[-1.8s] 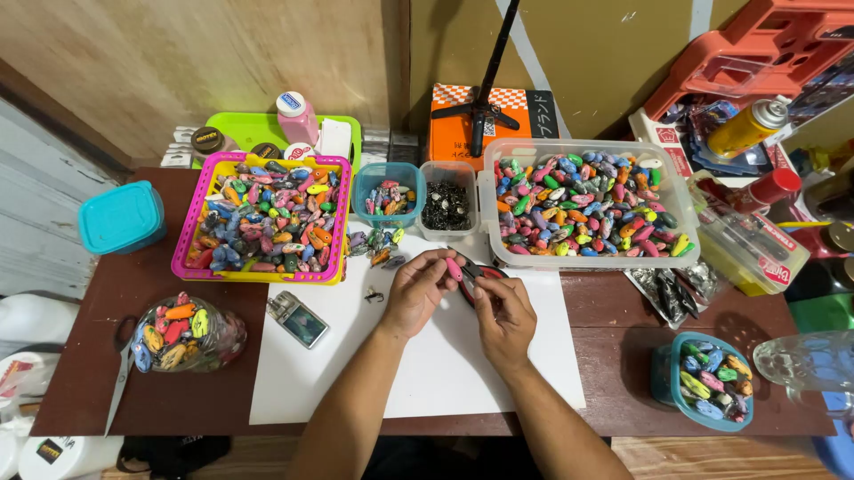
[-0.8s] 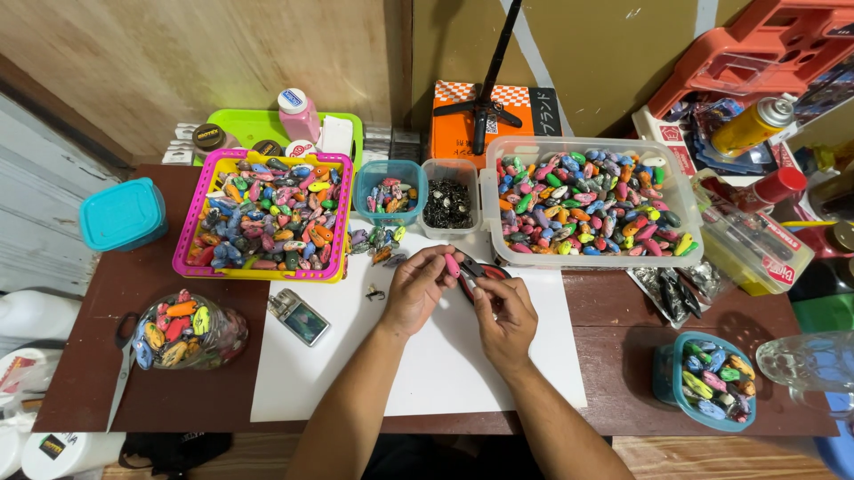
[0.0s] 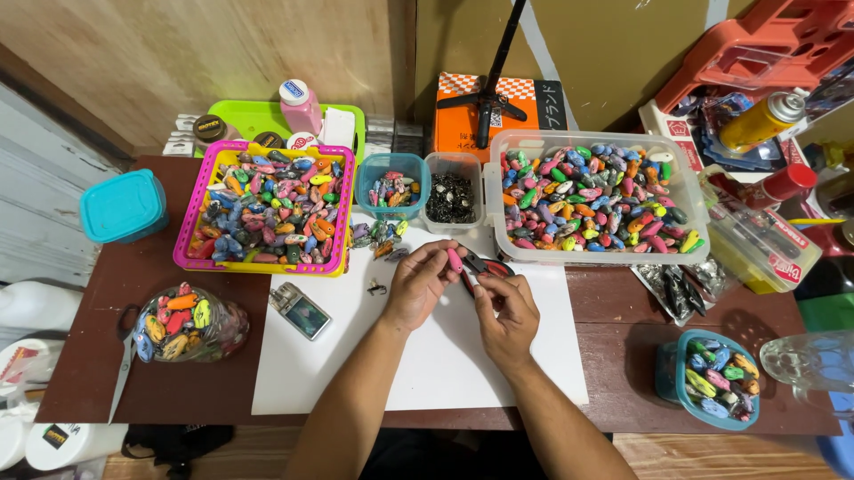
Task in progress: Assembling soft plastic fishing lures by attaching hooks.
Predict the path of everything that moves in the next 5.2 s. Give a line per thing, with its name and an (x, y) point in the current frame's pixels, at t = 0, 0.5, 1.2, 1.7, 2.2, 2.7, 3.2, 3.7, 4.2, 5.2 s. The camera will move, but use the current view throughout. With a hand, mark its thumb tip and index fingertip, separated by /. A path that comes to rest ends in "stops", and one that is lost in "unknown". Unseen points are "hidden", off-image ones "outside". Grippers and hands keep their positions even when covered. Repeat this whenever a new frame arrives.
pink soft plastic lure: (455, 260) (452, 258) (465, 269) (468, 274) (469, 276) (469, 275) (468, 277) (469, 279) (473, 284) (468, 275)
left hand: (443, 253)/(455, 241) (441, 252)/(452, 239) (454, 262)/(467, 253) (457, 266)/(471, 257) (458, 269)/(472, 259) (458, 270)/(472, 261) (458, 267)/(472, 261) (459, 269)/(472, 263) (463, 274)/(473, 270) (460, 268)/(470, 264)

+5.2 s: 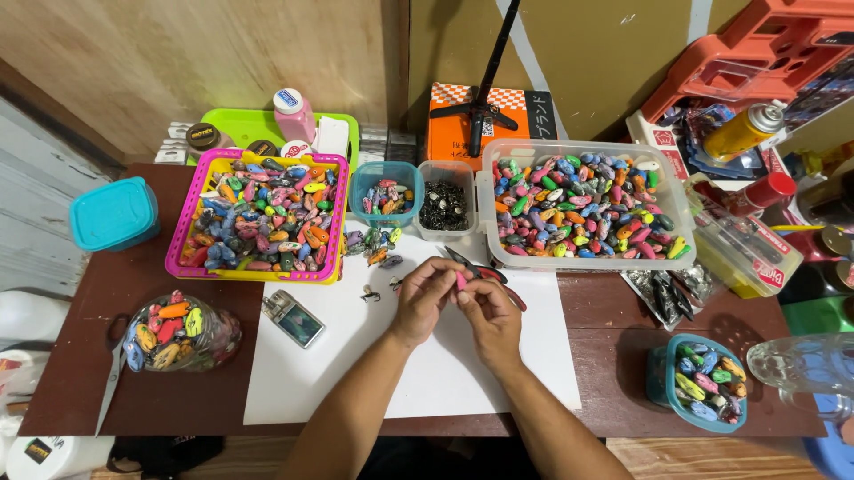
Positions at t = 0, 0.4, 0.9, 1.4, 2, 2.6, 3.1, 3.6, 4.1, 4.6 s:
pink soft plastic lure: (460, 281) (459, 278) (459, 282) (461, 277) (452, 263) (480, 261) (479, 269) (495, 269) (484, 264) (453, 258)
left hand: (452, 274)/(462, 270) (473, 295)/(462, 270) (475, 298)/(455, 263) (472, 285)/(457, 275) (460, 271)/(449, 256) (469, 277)/(464, 266) (461, 313)/(468, 308) (468, 295)/(478, 287) (476, 307)/(480, 296) (450, 267)/(452, 248)
right hand: (457, 294)/(458, 287) (458, 298)/(459, 293) (459, 296)/(460, 293) (461, 293)/(462, 290) (462, 288)/(463, 282) (487, 278)/(487, 275) (489, 287)/(489, 284) (503, 282)/(502, 279) (492, 281)/(491, 276) (456, 283)/(454, 280)

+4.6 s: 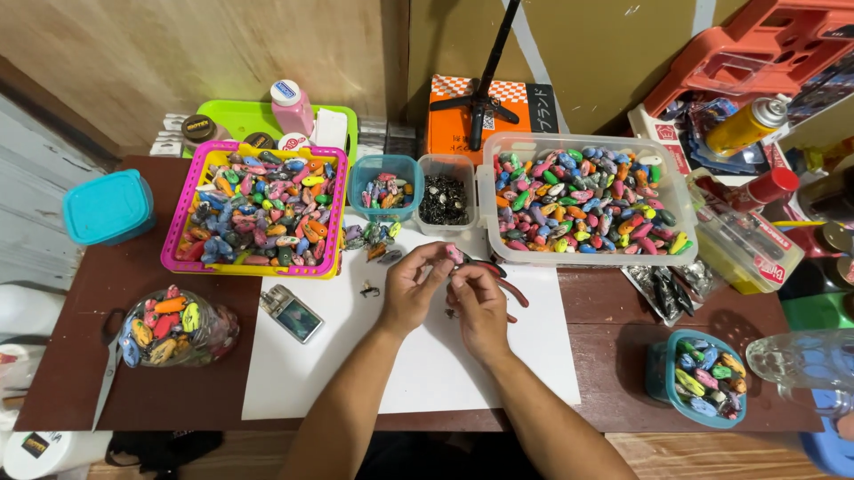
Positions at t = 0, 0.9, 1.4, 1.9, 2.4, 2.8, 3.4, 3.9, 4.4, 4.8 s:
pink soft plastic lure: (454, 253) (454, 264) (446, 257) (442, 259) (447, 258) (459, 268) (463, 278) stops
left hand: (451, 262)/(453, 244) (444, 266)/(461, 248) (447, 263)/(450, 246) (442, 253)/(440, 249) (455, 265)/(450, 252) (465, 273)/(460, 260) (470, 280)/(469, 273) (462, 285)/(466, 273) stops
right hand: (457, 279)/(455, 276) (449, 284)/(450, 282) (446, 283)/(452, 280) (455, 282)/(455, 277) (452, 283)/(455, 277) (474, 272)/(475, 260) (512, 270)/(511, 266) (472, 285)/(466, 269) (474, 281)/(468, 271) (484, 277)/(477, 269)

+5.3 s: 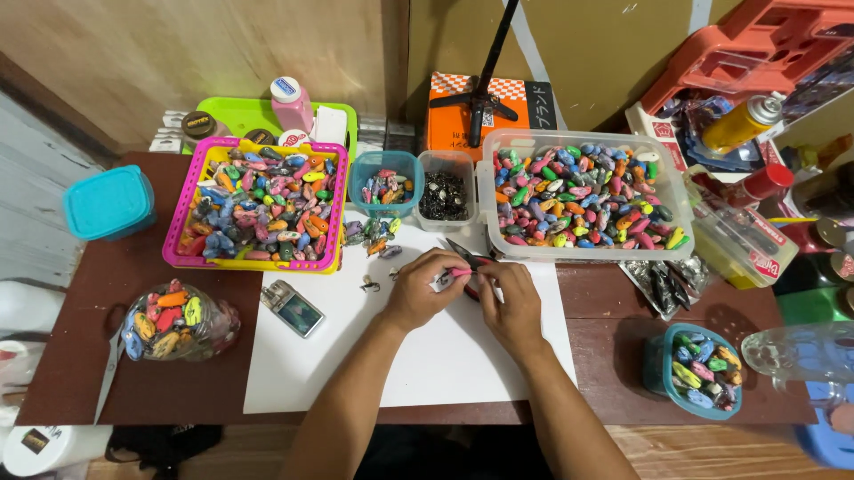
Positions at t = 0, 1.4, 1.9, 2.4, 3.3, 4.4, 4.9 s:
pink soft plastic lure: (459, 272) (447, 285) (449, 284) (460, 284) (477, 279) stops
left hand: (467, 274)/(469, 267) (456, 290)/(457, 283) (454, 290)/(454, 283) (465, 291)/(466, 280) (457, 272)/(464, 273) (466, 272)/(466, 273) (465, 272)/(466, 273)
right hand: (483, 275)/(478, 270) (482, 290)/(472, 295) (487, 288)/(476, 292) (466, 289)/(464, 273) (478, 281)/(474, 270) stops

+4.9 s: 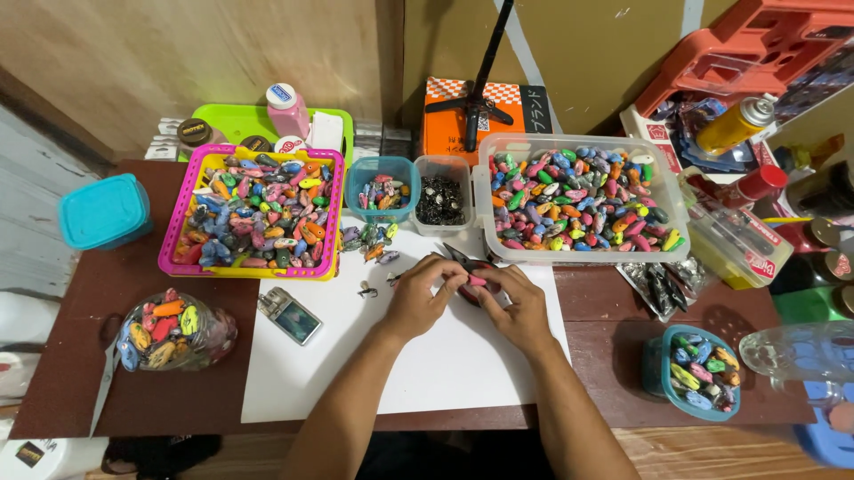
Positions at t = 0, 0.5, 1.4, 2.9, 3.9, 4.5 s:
right hand: (474, 288)/(472, 273) (475, 288)/(470, 276) (485, 286)/(486, 272) (489, 273)/(485, 266) (480, 281)/(477, 276) (484, 278)/(480, 277)

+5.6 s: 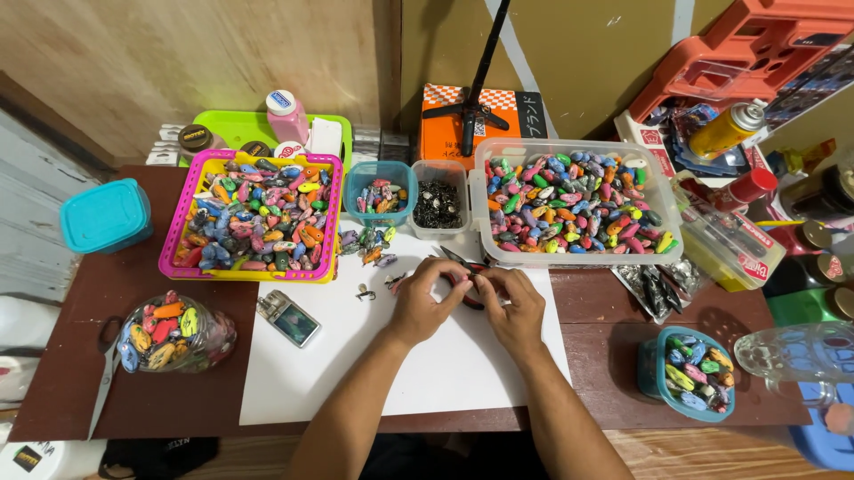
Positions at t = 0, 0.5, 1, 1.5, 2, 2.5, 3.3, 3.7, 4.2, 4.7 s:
pink soft plastic lure: (468, 280) (468, 279) (438, 259) (440, 261) (446, 271) (459, 278) (468, 279) (467, 280) (456, 271) (461, 278)
left hand: (469, 282)/(464, 275) (469, 286)/(446, 280) (433, 255)/(419, 256) (439, 260)/(420, 258) (458, 272)/(434, 275) (464, 281)/(455, 280) (467, 284)/(469, 280) (468, 281)/(464, 274) (458, 272)/(451, 257) (458, 275)/(454, 259)
right hand: (478, 276)/(480, 273) (482, 280)/(475, 270) (458, 290)/(459, 279) (449, 301)/(449, 288) (458, 290)/(458, 280) (470, 280)/(462, 270) (476, 277)/(470, 278) (476, 277)/(471, 277) (471, 283)/(466, 279) (472, 285)/(469, 282)

